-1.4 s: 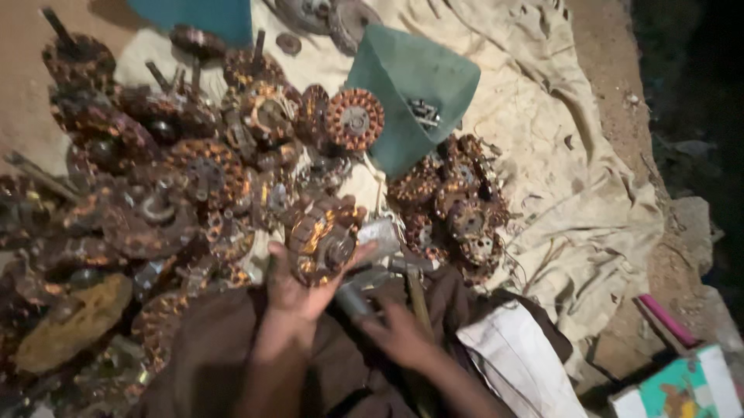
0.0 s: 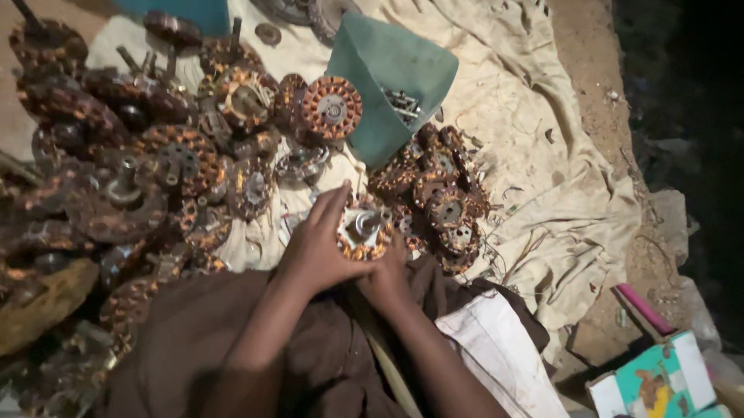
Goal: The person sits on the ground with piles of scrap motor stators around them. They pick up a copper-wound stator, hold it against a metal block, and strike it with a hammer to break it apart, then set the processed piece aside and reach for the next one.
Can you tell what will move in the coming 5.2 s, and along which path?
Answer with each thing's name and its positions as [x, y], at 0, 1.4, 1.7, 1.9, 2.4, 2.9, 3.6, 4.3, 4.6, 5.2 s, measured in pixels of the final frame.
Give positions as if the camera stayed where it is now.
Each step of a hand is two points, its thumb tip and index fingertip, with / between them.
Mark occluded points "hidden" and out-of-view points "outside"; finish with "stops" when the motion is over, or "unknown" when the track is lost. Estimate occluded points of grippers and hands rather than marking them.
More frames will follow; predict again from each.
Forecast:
copper-wound stator with white centre: [364, 230] [361, 218] [365, 220] [369, 215] [373, 210] [377, 207] [372, 208] [362, 212] [364, 212] [345, 207]
large wooden-handled hammer: [381, 343] [469, 321] [478, 292] [568, 255] [553, 240] [503, 268] [720, 207] [736, 258] [472, 261] [495, 261]
steel motor shaft: [374, 219] [370, 212] [377, 210] [384, 210] [387, 200] [391, 197] [383, 203] [374, 203] [371, 206] [348, 198]
left hand: [375, 265]/[345, 178] [377, 257]/[342, 171] [380, 254]/[353, 177] [378, 250]/[349, 171] [381, 238]/[355, 174] [386, 237]/[358, 171] [385, 243]/[355, 174] [380, 229]/[356, 170] [356, 235]/[347, 174] [351, 244]/[331, 169]
right hand: [353, 264]/[365, 226] [473, 310]/[450, 286] [485, 273]/[480, 237] [612, 235]/[609, 185] [581, 216]/[580, 171] [538, 231]/[523, 202] [722, 182]/[666, 181] [674, 228]/[642, 173] [455, 233]/[450, 200] [448, 199]/[432, 196]

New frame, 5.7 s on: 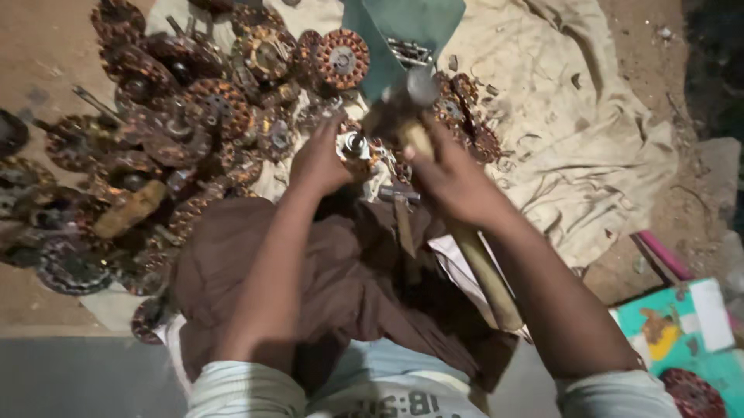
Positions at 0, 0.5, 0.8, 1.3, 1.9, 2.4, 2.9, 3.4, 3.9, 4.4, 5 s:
large wooden-handled hammer: [432, 174] [425, 176] [527, 113] [504, 204] [552, 79] [483, 122] [432, 170] [446, 185] [421, 176] [417, 178] [428, 179]
steel motor shaft: [356, 143] [362, 143] [365, 136] [368, 132] [364, 137] [361, 142] [357, 142] [357, 145] [359, 143] [360, 142] hidden
left hand: [355, 173]/[339, 112] [364, 168]/[341, 110] [372, 180]/[340, 114] [372, 176]/[341, 111] [369, 175]/[338, 114] [356, 166]/[339, 111] [360, 169]/[336, 112] [367, 171]/[338, 111] [367, 168]/[338, 111] [367, 165]/[340, 108] [340, 158]/[344, 110]
right hand: [404, 152]/[422, 110] [409, 143]/[424, 111] [498, 111]/[538, 63] [526, 109]/[572, 66] [525, 120]/[590, 51] [486, 131]/[496, 78] [418, 153]/[414, 125] [430, 160]/[429, 134] [396, 155]/[397, 124] [407, 161]/[413, 120] [415, 155]/[428, 109]

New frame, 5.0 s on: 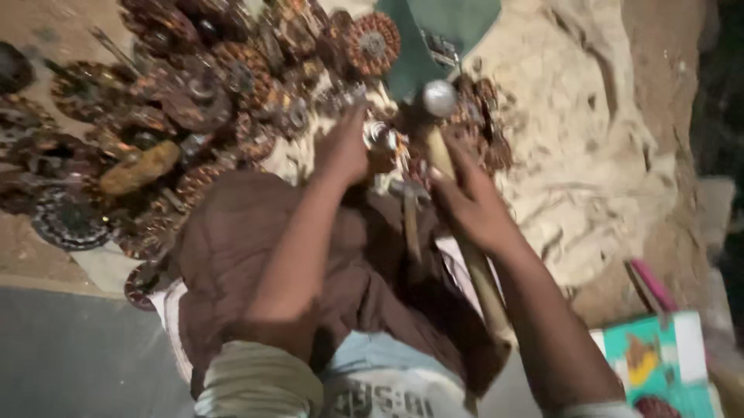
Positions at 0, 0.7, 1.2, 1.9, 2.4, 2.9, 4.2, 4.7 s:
copper-wound stator with white centre: [381, 137] [381, 139] [375, 137] [380, 137] [375, 137] [386, 155] [328, 225] [333, 230]
large wooden-handled hammer: [448, 180] [469, 149] [441, 173] [458, 168] [420, 188] [465, 263] [398, 232] [398, 232]
steel motor shaft: hidden hidden hidden hidden hidden [384, 153] [374, 132] [374, 132]
small round bearing: hidden hidden hidden hidden hidden [384, 153] [325, 221] [336, 222]
left hand: [355, 148]/[366, 100] [388, 172]/[360, 99] [388, 164]/[359, 98] [380, 160]/[363, 99] [386, 168]/[361, 104] [393, 186]/[381, 109] [340, 247]/[319, 196] [344, 253]/[331, 200]
right hand: [439, 153]/[457, 110] [464, 143]/[456, 131] [433, 162]/[434, 141] [447, 166]/[450, 141] [411, 184]/[416, 158] [459, 257]/[456, 232] [368, 236]/[359, 216] [340, 232]/[343, 222]

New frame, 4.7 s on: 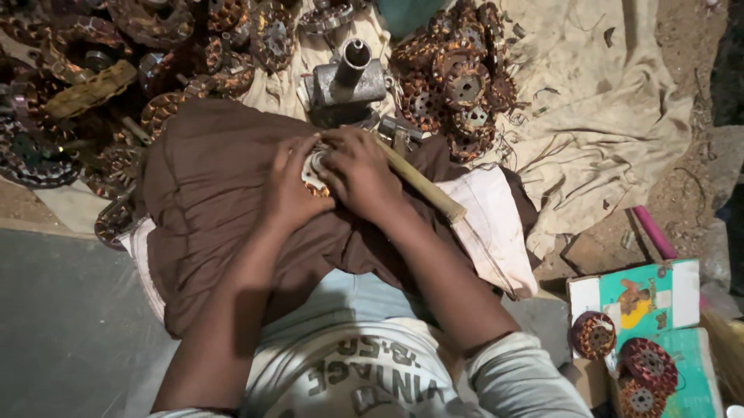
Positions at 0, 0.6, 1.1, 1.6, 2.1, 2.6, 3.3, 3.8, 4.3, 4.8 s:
copper-wound stator with white centre: [320, 170] [328, 173] [334, 176] [321, 166] [318, 159] [343, 168] [346, 197] [338, 179] [346, 190] [347, 194]
small round bearing: [322, 159] [396, 168] [399, 201] [405, 202] hidden hidden hidden hidden hidden hidden
left hand: [333, 196]/[316, 137] [336, 197]/[332, 145] [348, 200]/[333, 140] [307, 175]/[336, 147] [329, 188]/[321, 128] [328, 174]/[338, 151] [338, 197]/[340, 169] [330, 184]/[330, 159] [344, 183]/[341, 165] [331, 190]/[331, 168]
right hand: [326, 170]/[329, 159] [427, 146]/[376, 140] [424, 173]/[384, 173] [424, 182]/[405, 198] [370, 188]/[369, 173] [359, 178]/[370, 146] [405, 177]/[405, 176] [389, 173]/[406, 139] [393, 162]/[396, 152] [371, 216]/[367, 212]

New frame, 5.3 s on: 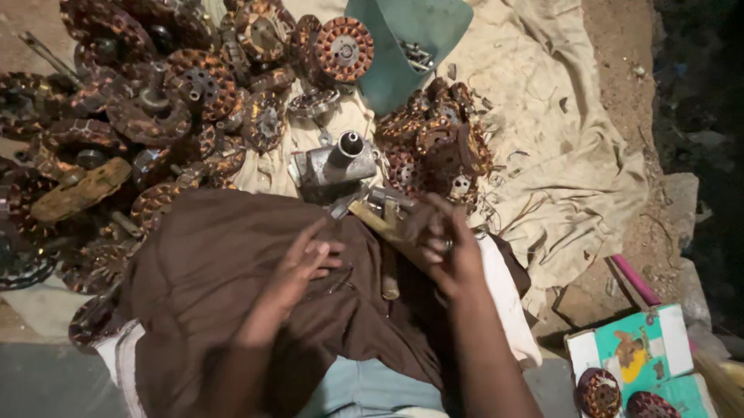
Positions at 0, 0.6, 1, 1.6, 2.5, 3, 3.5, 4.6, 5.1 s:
steel motor shaft: [352, 139] [353, 137] [386, 129] [338, 253] [311, 228] [316, 231] [273, 228] [311, 239] [349, 284]
small round bearing: [448, 244] hidden hidden [383, 278] hidden hidden hidden hidden hidden
left hand: [324, 245]/[322, 221] [343, 244]/[338, 222] [348, 245]/[341, 223] [342, 259]/[335, 226] [308, 234]/[331, 224] [301, 249]/[331, 221] [286, 235]/[309, 210] [334, 264]/[333, 246] [350, 308]/[353, 266]
right hand: [459, 209]/[432, 202] [351, 141]/[358, 126] [429, 114]/[424, 106] [383, 241]/[375, 255] [341, 259]/[348, 237] [321, 259]/[325, 248] [339, 280]/[349, 277] [370, 207]/[393, 173] [366, 273]/[363, 268]

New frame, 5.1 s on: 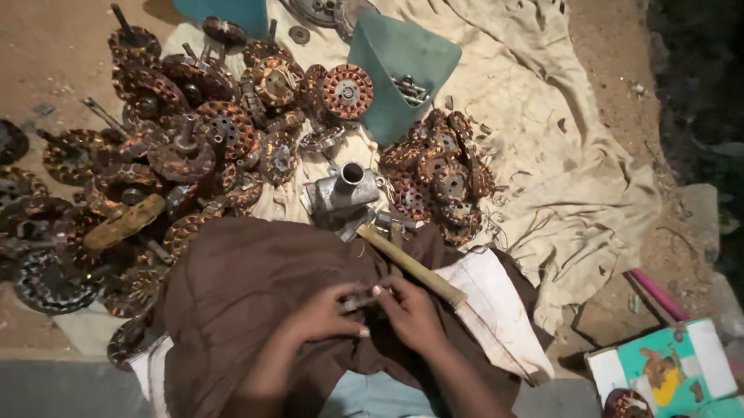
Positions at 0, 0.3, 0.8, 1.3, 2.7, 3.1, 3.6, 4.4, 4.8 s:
short metal pipe: [349, 181] [349, 181] [349, 181] [349, 181] [349, 181] [349, 181] [349, 181] [421, 143] [351, 153]
steel motor shaft: [358, 302] [390, 295] [444, 71] hidden hidden hidden hidden hidden hidden
copper-wound stator with blue cap: hidden hidden hidden hidden [284, 219] [269, 242] [316, 202] [319, 199] [311, 200]
left hand: [363, 330]/[364, 288] [353, 298]/[351, 262] [348, 291]/[342, 262] [296, 201]/[285, 180] [232, 233]/[290, 187] [217, 247]/[262, 204] [291, 184]/[297, 183] [261, 181]/[299, 181] [233, 199]/[263, 184]
right hand: [376, 293]/[373, 289] [410, 280]/[413, 290] [504, 135]/[483, 129] [473, 313]/[496, 287] [472, 302]/[484, 288] [471, 303]/[482, 290] [492, 304]/[506, 288] [405, 162]/[431, 133] [370, 246]/[379, 214]

